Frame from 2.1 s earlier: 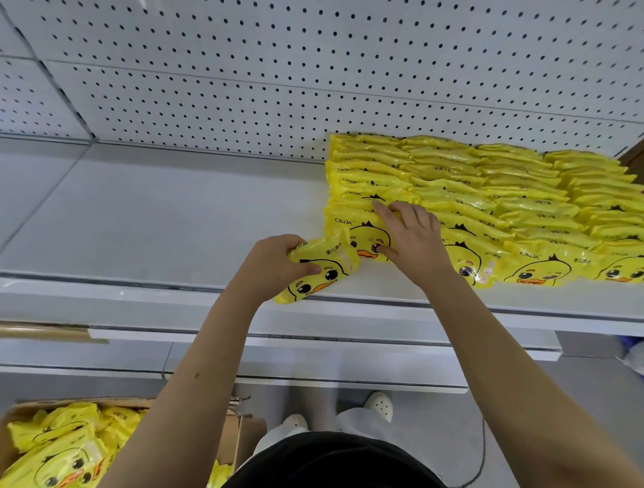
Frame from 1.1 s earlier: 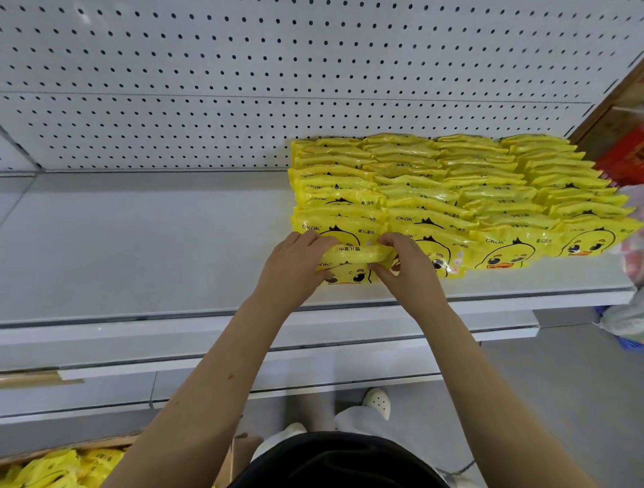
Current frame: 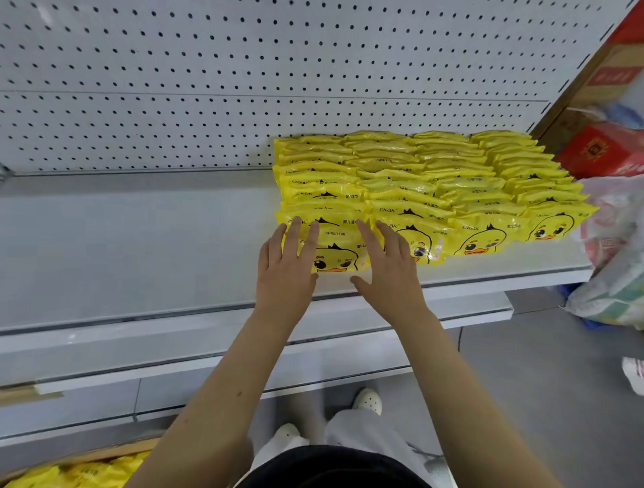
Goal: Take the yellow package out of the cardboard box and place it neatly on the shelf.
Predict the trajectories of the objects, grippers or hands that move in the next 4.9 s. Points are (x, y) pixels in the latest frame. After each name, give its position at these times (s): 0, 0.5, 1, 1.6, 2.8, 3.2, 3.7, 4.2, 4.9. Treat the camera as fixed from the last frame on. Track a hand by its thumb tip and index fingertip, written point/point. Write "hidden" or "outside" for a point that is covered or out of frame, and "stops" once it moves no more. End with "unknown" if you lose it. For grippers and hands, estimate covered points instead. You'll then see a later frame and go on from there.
left hand: (310, 279)/(309, 226) (322, 302)/(314, 255) (298, 428)/(280, 380) outside outside outside outside outside outside
right hand: (352, 277)/(363, 222) (369, 301)/(371, 257) (344, 405)/(343, 348) outside outside outside outside outside outside

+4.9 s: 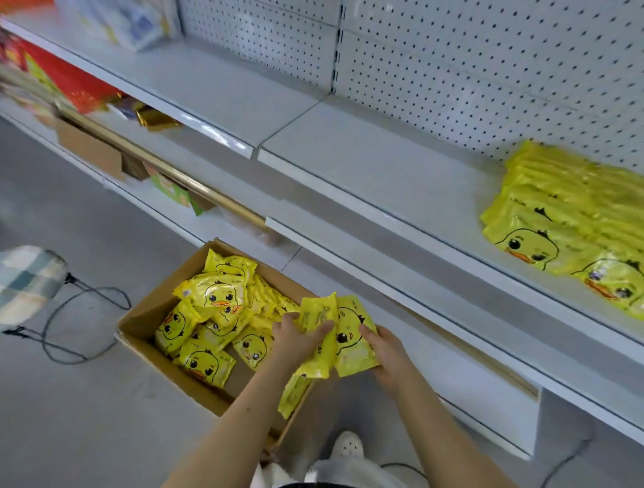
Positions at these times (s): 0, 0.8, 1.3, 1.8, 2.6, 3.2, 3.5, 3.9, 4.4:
yellow duck wipes packet: (351, 335) (374, 321) (382, 316) (401, 282) (460, 146) (482, 134) (484, 138) (484, 138) (487, 163)
yellow duck wipes packet: (318, 335) (330, 315) (325, 292) (350, 276) (411, 164) (436, 158) (434, 156) (432, 160) (441, 157)
left hand: (332, 322)/(298, 314) (337, 294)/(360, 310) (328, 280)/(339, 291) (361, 266)/(356, 250) (414, 156)/(404, 153) (433, 152)/(422, 152) (432, 150)/(422, 150) (429, 152)/(420, 153) (437, 152)/(432, 149)
right hand: (357, 328)/(354, 327) (387, 326)/(379, 313) (386, 316)/(390, 306) (403, 282)/(412, 268) (463, 147)/(469, 132) (484, 134)/(487, 117) (486, 139)/(494, 122) (493, 137)/(492, 119) (465, 151)/(461, 140)

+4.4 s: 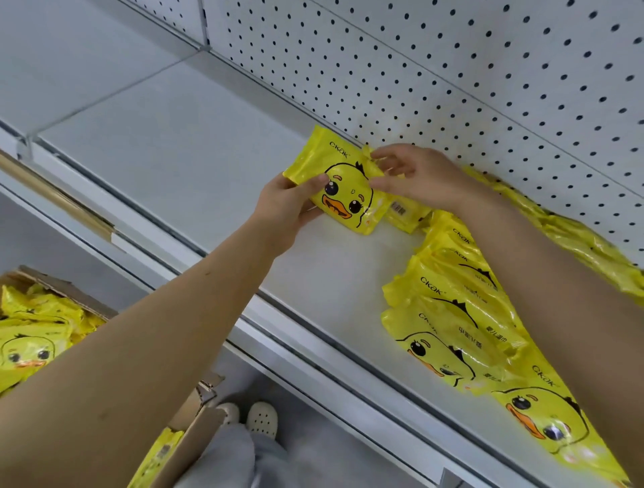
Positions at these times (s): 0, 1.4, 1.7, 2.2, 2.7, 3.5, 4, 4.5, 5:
yellow duck wipes packet: (401, 206) (382, 179) (399, 166) (405, 148) (407, 148) (411, 157) (421, 137) stops
yellow duck wipes packet: (339, 183) (304, 194) (322, 197) (332, 194) (355, 191) (357, 191) (401, 176) (403, 172) (406, 169)
left hand: (326, 181)/(321, 172) (285, 177)/(292, 154) (303, 178)/(313, 157) (317, 174)/(322, 153) (341, 171)/(347, 158) (345, 170)/(351, 155) (395, 161)/(402, 143) (376, 183)/(396, 163) (382, 193)/(401, 160)
right hand: (368, 184)/(369, 161) (388, 185)/(389, 182) (421, 162)/(419, 163) (424, 173)/(418, 150) (428, 170)/(429, 141) (440, 150)/(445, 139) (425, 185)/(429, 169) (451, 167)/(449, 165) (443, 174)/(453, 156)

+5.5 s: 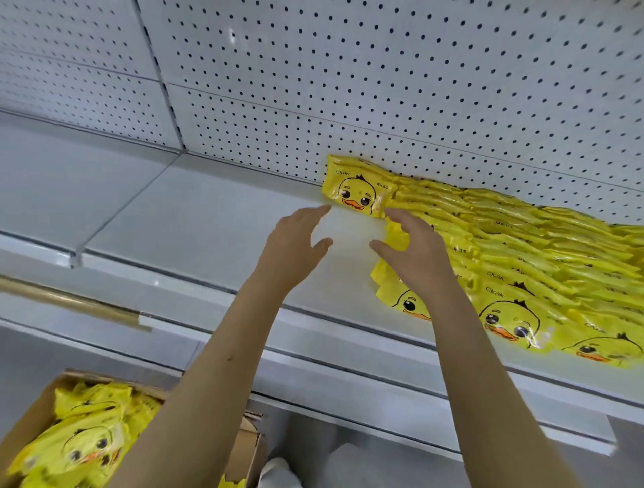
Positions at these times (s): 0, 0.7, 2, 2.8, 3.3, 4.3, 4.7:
yellow duck wipes packet: outside outside outside outside outside outside (305, 406)
yellow duck wipes packet: hidden outside outside outside outside outside (216, 453)
left hand: (330, 238)/(328, 203) (261, 434)/(248, 393) outside outside outside outside (196, 437)/(201, 454)
right hand: (371, 240)/(383, 208) (311, 405)/(303, 364) outside outside/(183, 479) outside outside (320, 419)/(325, 394)

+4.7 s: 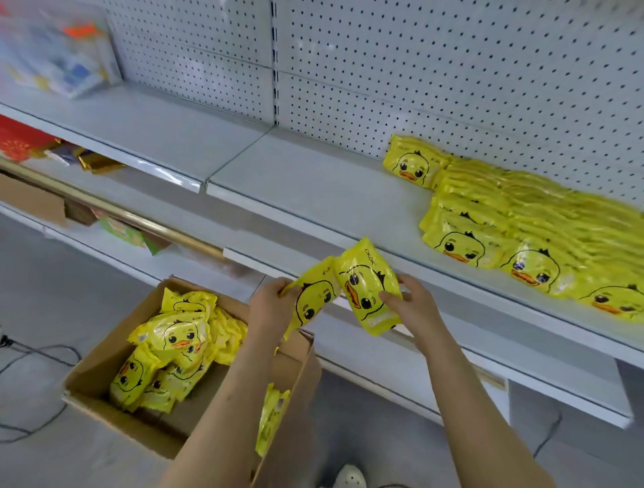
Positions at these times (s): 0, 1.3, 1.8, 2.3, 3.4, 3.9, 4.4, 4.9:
yellow duck wipes packet: (368, 287) (418, 169) (412, 160) (410, 170) (414, 159) stops
yellow duck wipes packet: (312, 294) (375, 184) (377, 181) (376, 179) (395, 193) (406, 185) (413, 168) (412, 169)
left hand: (298, 286)/(300, 296) (362, 176)/(365, 180) (364, 173)/(368, 175) (364, 171)/(368, 172) (387, 182)/(390, 180) (397, 172)/(396, 168) (404, 155)/(401, 146) (400, 177)/(403, 168)
right hand: (380, 292)/(385, 278) (434, 170)/(436, 156) (428, 154)/(427, 144) (426, 166)/(431, 154) (403, 190)/(405, 180) (420, 183)/(423, 175) (428, 165)/(432, 158) (431, 165)/(434, 156)

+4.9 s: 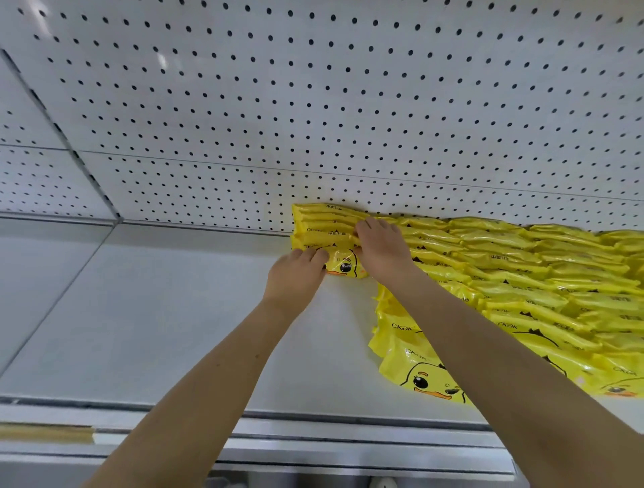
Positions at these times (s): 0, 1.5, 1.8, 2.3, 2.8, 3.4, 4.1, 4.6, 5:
left hand: (321, 274)/(321, 261) (393, 412)/(374, 364) (385, 473)/(362, 422) outside outside outside outside outside outside
right hand: (357, 243)/(357, 229) (440, 411)/(434, 356) (437, 475)/(427, 415) outside outside outside outside outside outside

